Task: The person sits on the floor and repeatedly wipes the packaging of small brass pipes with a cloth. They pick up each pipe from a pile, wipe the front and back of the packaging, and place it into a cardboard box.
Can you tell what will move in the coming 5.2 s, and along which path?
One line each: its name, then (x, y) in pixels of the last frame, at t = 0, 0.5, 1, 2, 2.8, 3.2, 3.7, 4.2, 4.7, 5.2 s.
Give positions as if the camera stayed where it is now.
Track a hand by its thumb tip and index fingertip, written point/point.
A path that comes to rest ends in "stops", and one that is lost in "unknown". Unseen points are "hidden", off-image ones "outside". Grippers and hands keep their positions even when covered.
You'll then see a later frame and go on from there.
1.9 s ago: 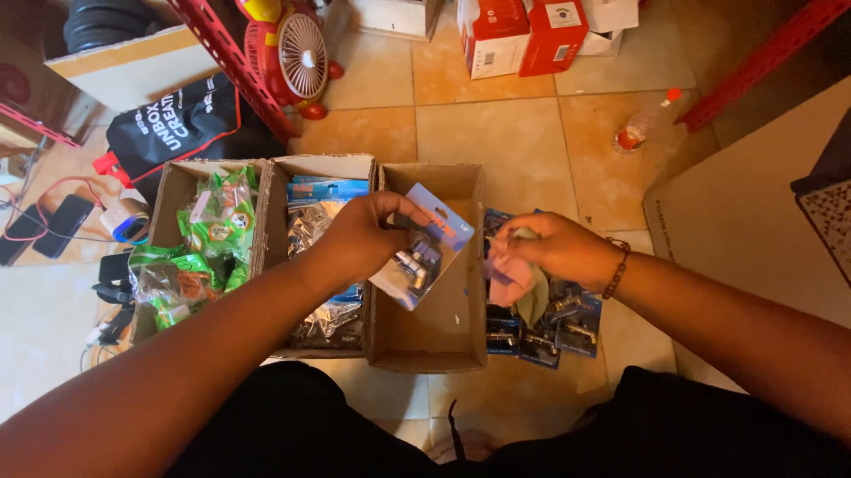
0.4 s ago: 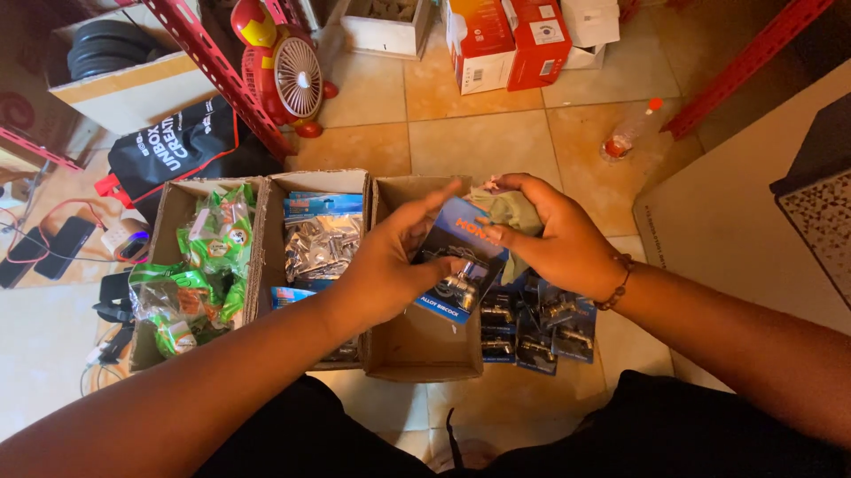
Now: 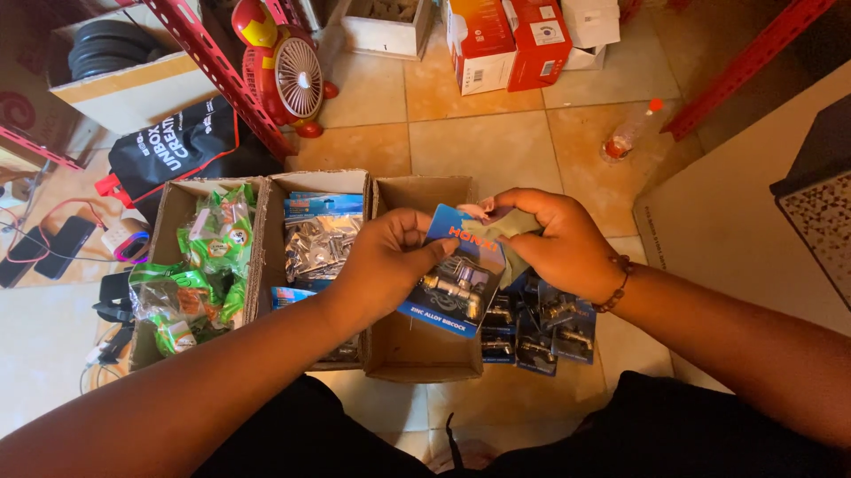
purple and green wiping cloth: (505, 236) (450, 225) (455, 245) (532, 255) (427, 281) (457, 248) (402, 317) (493, 181) (448, 207) (477, 180)
blue blister pack with brass pipe: (455, 272) (459, 285) (405, 202) (473, 237) (444, 230) (441, 271) (464, 244) (460, 278) (440, 279) (441, 258)
left hand: (451, 248)/(453, 240) (435, 246)/(442, 235) (385, 176)/(382, 180) (457, 207)/(452, 214) (396, 192)/(448, 225) (424, 215)/(483, 220) (424, 216)/(429, 258) (446, 237)/(497, 249) (411, 206)/(476, 226) (422, 204)/(474, 221)
right hand: (508, 238)/(486, 212) (485, 253)/(444, 200) (499, 258)/(465, 228) (509, 200)/(486, 172) (487, 331)/(414, 299) (464, 271)/(439, 252) (423, 328)/(410, 322) (532, 194)/(531, 195) (471, 258)/(435, 232) (495, 224)/(472, 206)

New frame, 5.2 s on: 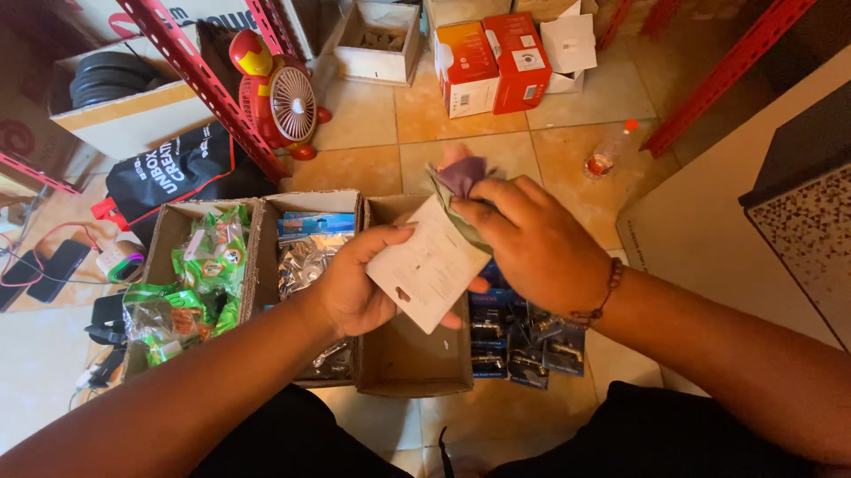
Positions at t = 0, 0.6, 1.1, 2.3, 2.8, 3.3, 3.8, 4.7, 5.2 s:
purple and green wiping cloth: (460, 190) (435, 224) (511, 250) (586, 320) (621, 313) (637, 332) (628, 316) (620, 314) (618, 307)
blue blister pack with brass pipe: (428, 263) (417, 244) (469, 239) (536, 321) stops
blue blister pack with brass pipe: (411, 242) (411, 242) (411, 242) (411, 242) (411, 242) (414, 244) (440, 284) (428, 288) (423, 229)
left hand: (409, 212)/(459, 228) (393, 215)/(426, 223) (382, 213)/(423, 255) (391, 211)/(419, 248) (416, 253)/(409, 248) (415, 283)/(409, 273) (432, 294)/(409, 275) (410, 283)/(406, 281) (398, 218)/(398, 218)
right hand: (478, 230)/(456, 213) (437, 314)/(420, 277) (498, 237)/(497, 225) (575, 301)/(577, 307) (591, 303)/(614, 298) (620, 325)/(637, 312) (606, 302)/(617, 292) (586, 300)/(607, 295) (596, 316)/(609, 289)

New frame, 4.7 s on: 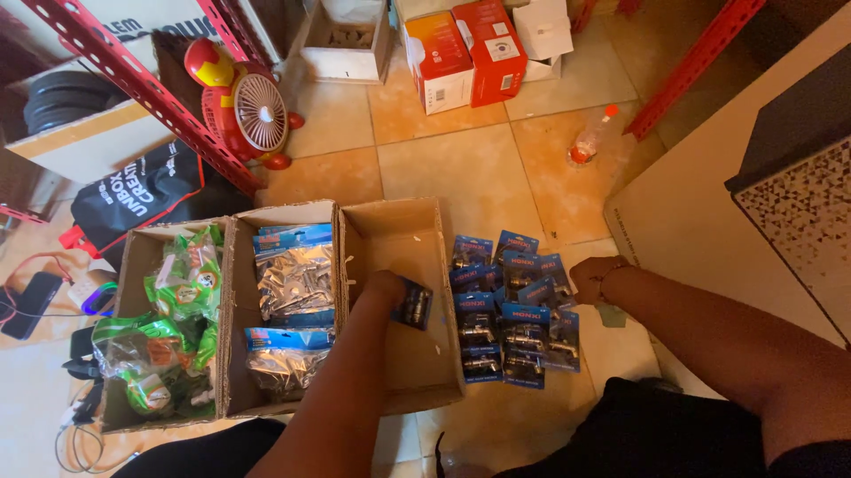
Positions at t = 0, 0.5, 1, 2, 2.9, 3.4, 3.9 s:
purple and green wiping cloth: (609, 313) (607, 304) (545, 255) (400, 254) (371, 299) (406, 254) (455, 185)
blue blister pack with brass pipe: (411, 304) (390, 257) (390, 285) (405, 299) (420, 286) (387, 330) (381, 304)
left hand: (395, 296)/(391, 294) (372, 239)/(373, 237) (358, 244)/(367, 251) (342, 210)/(436, 240) (384, 239)/(394, 264) (377, 247)/(429, 254) (367, 234)/(413, 206)
right hand: (574, 302)/(595, 295) (586, 315)/(598, 286) (532, 251)/(531, 233) (443, 298)/(427, 287) (414, 343)/(385, 328) (441, 297)/(425, 271) (486, 234)/(449, 198)

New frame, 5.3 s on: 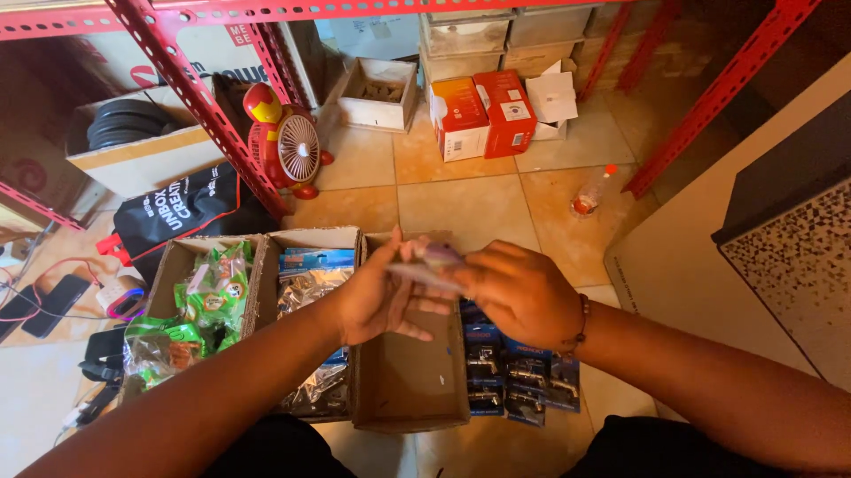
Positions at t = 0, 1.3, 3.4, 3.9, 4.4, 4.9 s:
purple and green wiping cloth: (441, 256) (506, 330) (581, 375) (602, 345) (548, 254) (391, 275)
blue blister pack with brass pipe: (425, 276) (447, 270) (510, 333) stops
left hand: (395, 221)/(446, 267) (424, 267)/(425, 276) (506, 445)/(534, 402) unknown
right hand: (466, 287)/(451, 281) (487, 313)/(484, 315) (560, 360)/(558, 357) (603, 347)/(595, 333) (549, 265)/(550, 239) (440, 333)/(411, 316)

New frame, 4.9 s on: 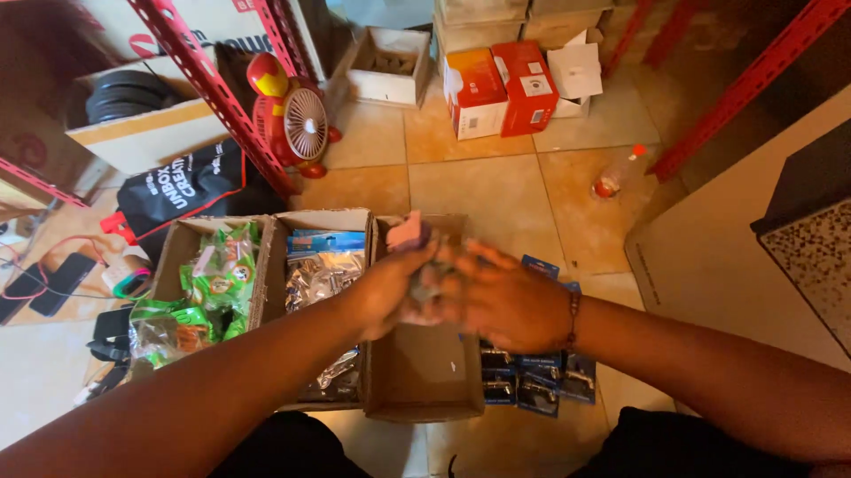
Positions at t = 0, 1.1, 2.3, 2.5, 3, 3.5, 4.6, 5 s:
purple and green wiping cloth: (419, 266) hidden (367, 426) stops
blue blister pack with brass pipe: hidden hidden hidden hidden hidden hidden (517, 227) (436, 256)
blue blister pack with brass pipe: (539, 356) (537, 333) (414, 292) (415, 280) (411, 264) (412, 259) (414, 263) (406, 264)
left hand: (440, 233)/(451, 254) (380, 440)/(363, 455) (396, 336)/(391, 335) (399, 290)/(395, 288) (400, 274)/(402, 265) (404, 273)/(401, 258) (399, 282)/(402, 259) (397, 275)/(398, 260)
right hand: (470, 327)/(440, 309) (559, 299)/(561, 296) (427, 279)/(425, 283) (431, 283)/(426, 274) (431, 285)/(430, 277) (417, 294)/(411, 289) (530, 223)/(529, 221) (459, 239)/(455, 234)

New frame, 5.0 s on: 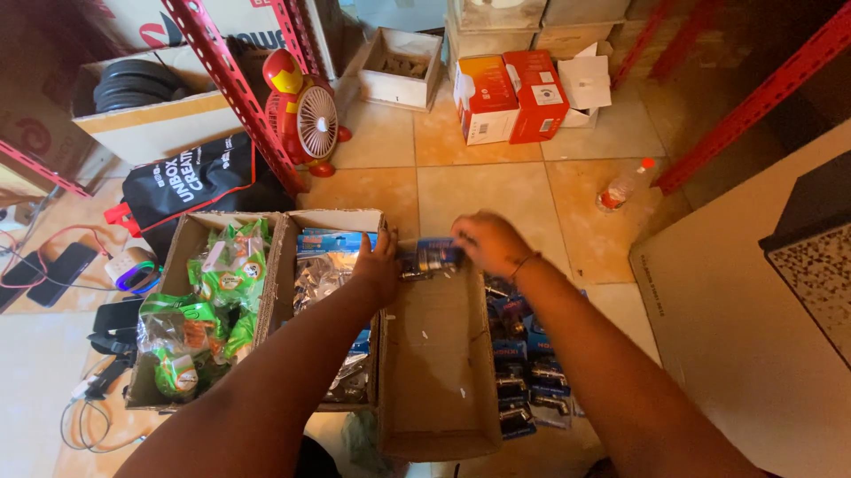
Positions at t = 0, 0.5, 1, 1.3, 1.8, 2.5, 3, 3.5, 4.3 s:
left hand: (396, 275)/(397, 259) (409, 297)/(412, 284) (417, 313)/(427, 303) (418, 311)/(427, 297) (411, 306)/(421, 284) (419, 288)/(425, 277) (419, 289)/(418, 284) (419, 297)/(421, 284) (419, 273)/(421, 274)
right hand: (463, 241)/(459, 236) (449, 262)/(450, 265) (446, 260)/(446, 265) (447, 256)/(446, 255) (440, 254)/(440, 256) (454, 259)/(452, 260) (452, 255)/(449, 254) stops

